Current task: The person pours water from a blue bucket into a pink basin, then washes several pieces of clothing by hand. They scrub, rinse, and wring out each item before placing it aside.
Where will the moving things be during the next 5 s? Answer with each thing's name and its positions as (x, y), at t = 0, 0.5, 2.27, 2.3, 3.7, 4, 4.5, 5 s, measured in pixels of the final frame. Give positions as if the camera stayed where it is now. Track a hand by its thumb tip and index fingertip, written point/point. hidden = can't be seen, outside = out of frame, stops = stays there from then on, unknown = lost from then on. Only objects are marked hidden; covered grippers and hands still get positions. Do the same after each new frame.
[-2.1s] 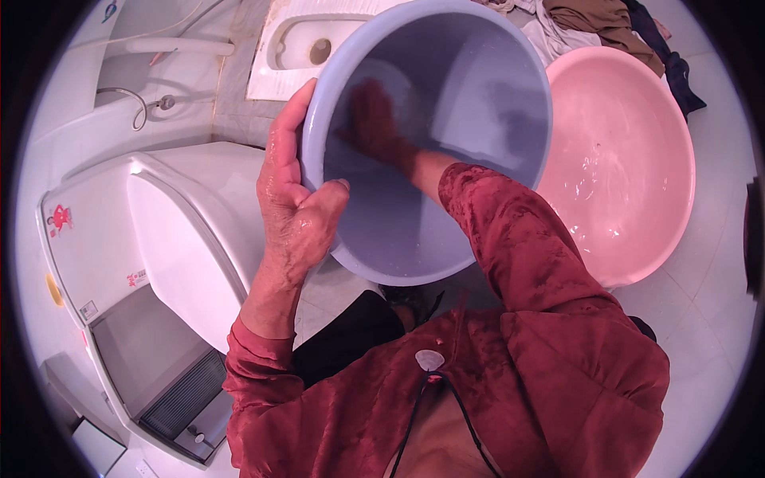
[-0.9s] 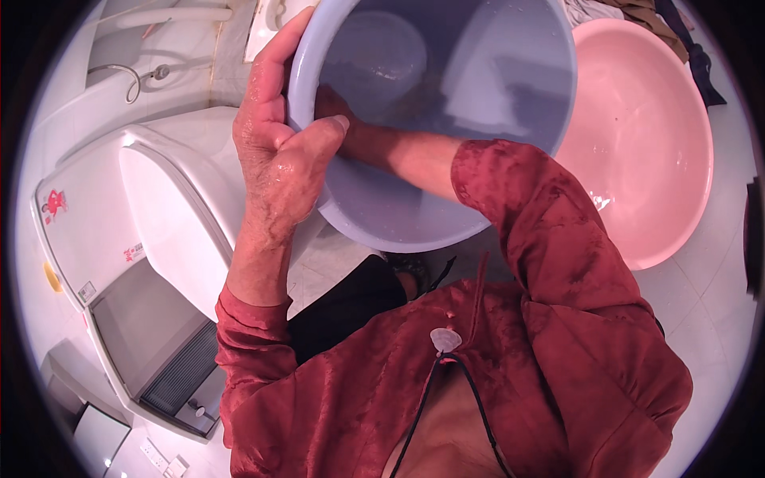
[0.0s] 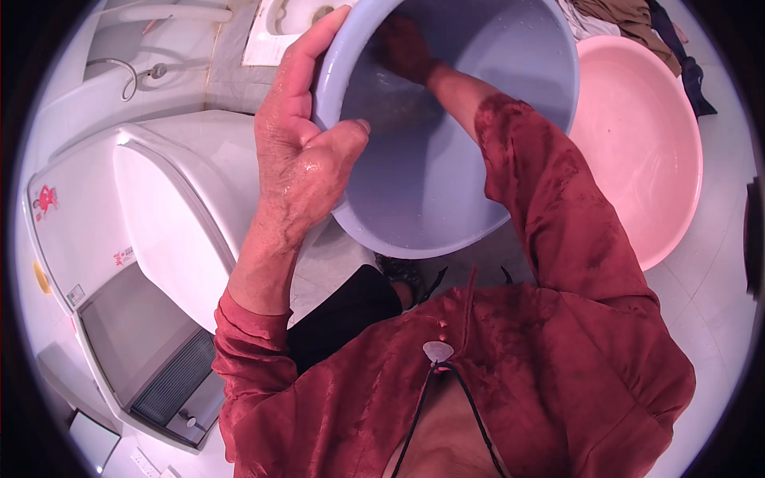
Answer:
blue plastic bucket: (445, 114) (448, 111) (455, 106) (452, 108) (339, 42) (330, 12) outside outside
left hand: (369, 122)/(344, 16) (357, 114)/(341, 15) (359, 93)/outside (364, 90)/outside (513, 90)/(537, 46) (510, 88)/(522, 34) outside (325, 35)/(339, 31)
right hand: (382, 48)/(380, 34) (319, 102)/(299, 111) (384, 110)/(383, 100) (370, 125)/(369, 116) (482, 67)/(461, 49) (483, 44)/(473, 24) (429, 65)/(435, 58) (500, 53)/(535, 3)

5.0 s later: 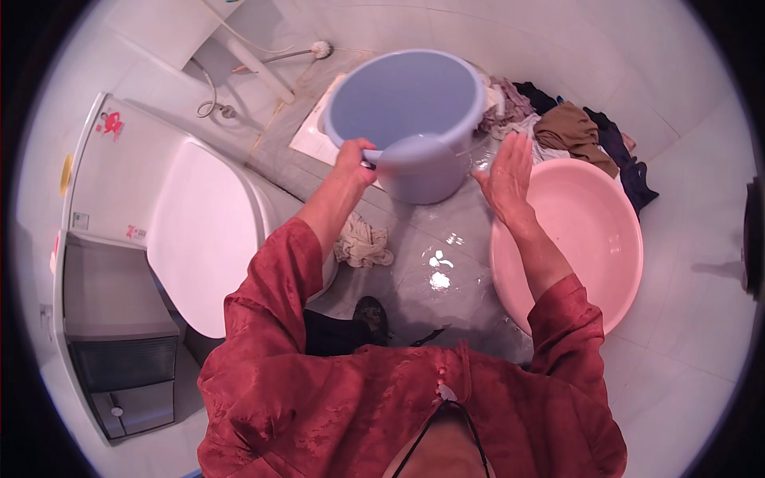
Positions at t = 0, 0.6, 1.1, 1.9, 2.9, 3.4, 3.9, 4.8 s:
blue plastic bucket: (406, 119) (363, 59) stops
pink plastic basin: (568, 246) (568, 247) (558, 237) (509, 241) (498, 246) stops
purple patterned garment: hidden hidden hidden hidden hidden hidden (612, 161) (590, 155)
dark navy patterned garment: (625, 161) (625, 161) (625, 161) (625, 161) (625, 161) (626, 179) (588, 139) (561, 144)
left hand: (371, 143)/(377, 144) (353, 75)/(355, 80) (403, 81)/(404, 87) (434, 214)/(427, 203) (471, 257)/(471, 222) (460, 267)/(475, 222) (465, 273)/(475, 228) (458, 278)/(474, 227)
right hand: (475, 174)/(499, 138) (485, 254)/(500, 215) (482, 255)/(506, 226) (456, 324)/(446, 286) (615, 222)/(632, 214) (601, 216)/(618, 198) (563, 141)/(568, 127) (593, 168)/(611, 167)

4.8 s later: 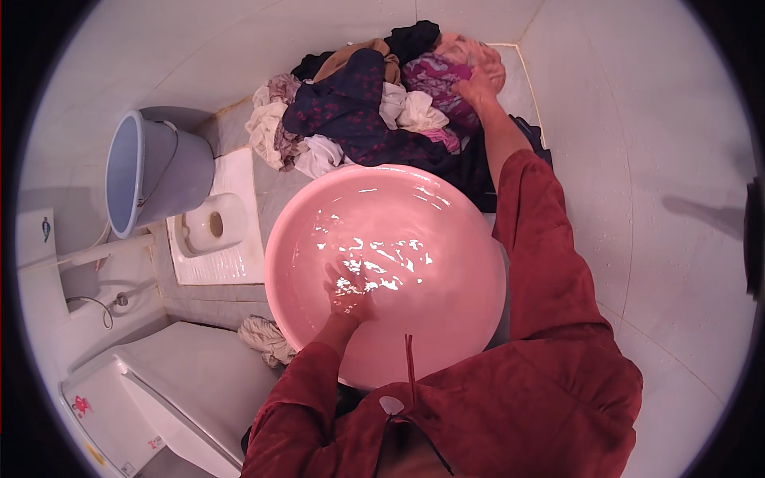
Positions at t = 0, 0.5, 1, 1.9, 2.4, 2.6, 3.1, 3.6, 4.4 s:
peach-pink garment: (472, 55) (405, 78) (375, 261) (373, 244) (386, 246) (373, 285) (351, 305) (384, 259) (376, 228)
purple patterned garment: (438, 81) (473, 138) (372, 332) (370, 313) (382, 328) stops
left hand: (375, 315)/(356, 258) (373, 293)/(362, 255) (340, 279)/(349, 268) (385, 314)/(380, 280) (346, 259)/(372, 258) (329, 268)/(378, 265) (332, 268)/(360, 260) (350, 280)/(328, 250) (365, 254)/(364, 245)
right hand: (455, 88)/(477, 69) (509, 129)/(481, 108) (412, 309)/(413, 283) (388, 250)/(400, 226) (405, 241)/(408, 215) (365, 286)/(364, 261) (331, 362)/(328, 347) (431, 228)/(430, 203) (394, 257)/(386, 227)

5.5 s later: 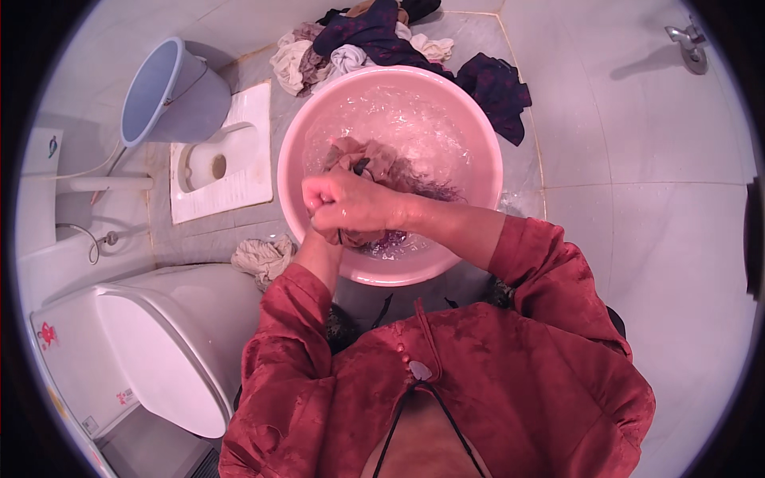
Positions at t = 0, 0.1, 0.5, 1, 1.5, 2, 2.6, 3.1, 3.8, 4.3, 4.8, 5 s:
peach-pink garment: (365, 167) (363, 164) (386, 160) (376, 140) (370, 136) (370, 158) (390, 158) (380, 172) (390, 153) (380, 113) (386, 112) (419, 125)
left hand: (330, 149)/(360, 141) (337, 154)/(363, 142) (335, 135)/(343, 135) (366, 186)/(364, 146) (368, 171)/(362, 156) (337, 133)/(378, 137) (350, 125)/(361, 130) (382, 197)/(366, 146) (385, 186)/(370, 154) (379, 135)/(366, 113) (373, 112)/(363, 88) (376, 109)/(392, 86)
right hand: (320, 220)/(325, 209) (321, 212)/(327, 200) (423, 124)/(430, 116) (397, 181)/(390, 147) (397, 164)/(395, 147) (377, 141)/(364, 129) (433, 114)/(430, 112) (405, 159)/(405, 123) (408, 134)/(408, 117) (371, 70)/(361, 53) (400, 160)/(406, 60) (420, 130)/(415, 97)

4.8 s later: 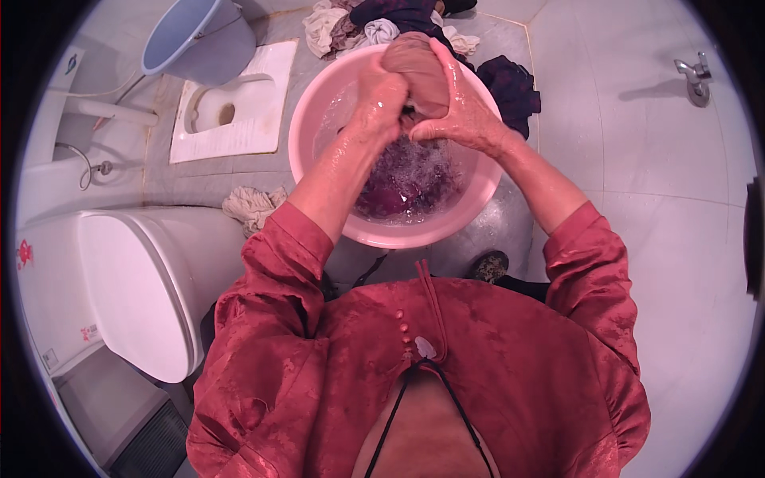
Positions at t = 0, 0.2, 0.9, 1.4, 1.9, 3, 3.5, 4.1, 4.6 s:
peach-pink garment: (418, 74) (447, 92) (418, 113) (429, 142) (437, 126) (461, 110) (486, 24) stops
purple patterned garment: (404, 185) (404, 185) (404, 185) (404, 185) (404, 185) (404, 185) (384, 149) (369, 153) (362, 162)
left hand: (404, 75)/(398, 54) (410, 69)/(425, 57) (438, 129)/(444, 123) (453, 163)/(453, 160) (442, 133)/(457, 154) (450, 144)/(426, 117) (356, 138)/(334, 139) (338, 129)/(381, 133) (385, 140)/(393, 137)
right hand: (419, 121)/(443, 37) (442, 100)/(442, 72) (443, 79)/(423, 81) (410, 119)/(410, 117) (452, 73)/(437, 69) (445, 121)/(438, 116) (400, 149)/(419, 116) (367, 160)/(355, 144) (363, 141)/(361, 133)

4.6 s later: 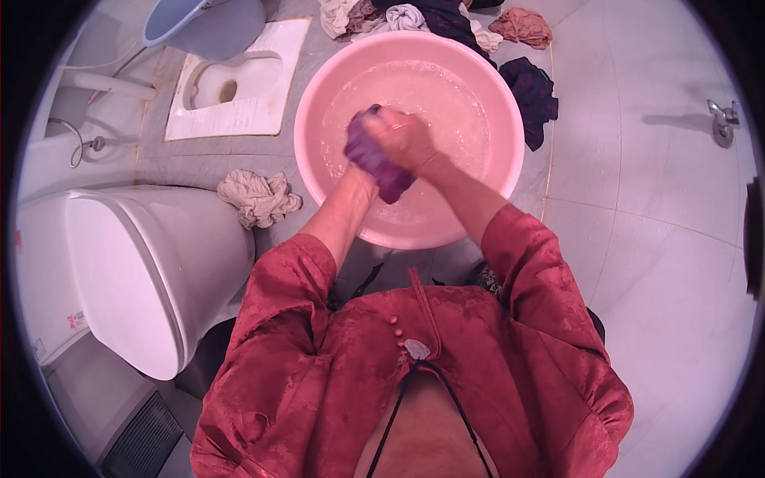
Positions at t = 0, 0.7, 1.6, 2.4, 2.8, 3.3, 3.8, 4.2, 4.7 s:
purple patterned garment: (378, 155) (408, 140) (394, 159) (399, 132) (406, 163) (422, 137) (441, 127) (448, 147) (446, 169)
left hand: (404, 134)/(412, 131) (396, 147)/(371, 137) (377, 126)/(391, 134) (383, 121)/(423, 146) (345, 119)/(390, 126) (386, 128)/(432, 128) (437, 143)/(454, 137) (437, 149)/(455, 144) (461, 171)/(453, 160)
right hand: (380, 132)/(379, 124) (421, 147)/(420, 120) (385, 128)/(404, 127) (409, 139)/(409, 109) (415, 191)/(402, 147) (424, 108)/(436, 95) (449, 96)/(423, 97) (456, 87)/(429, 92) (414, 139)/(424, 134)

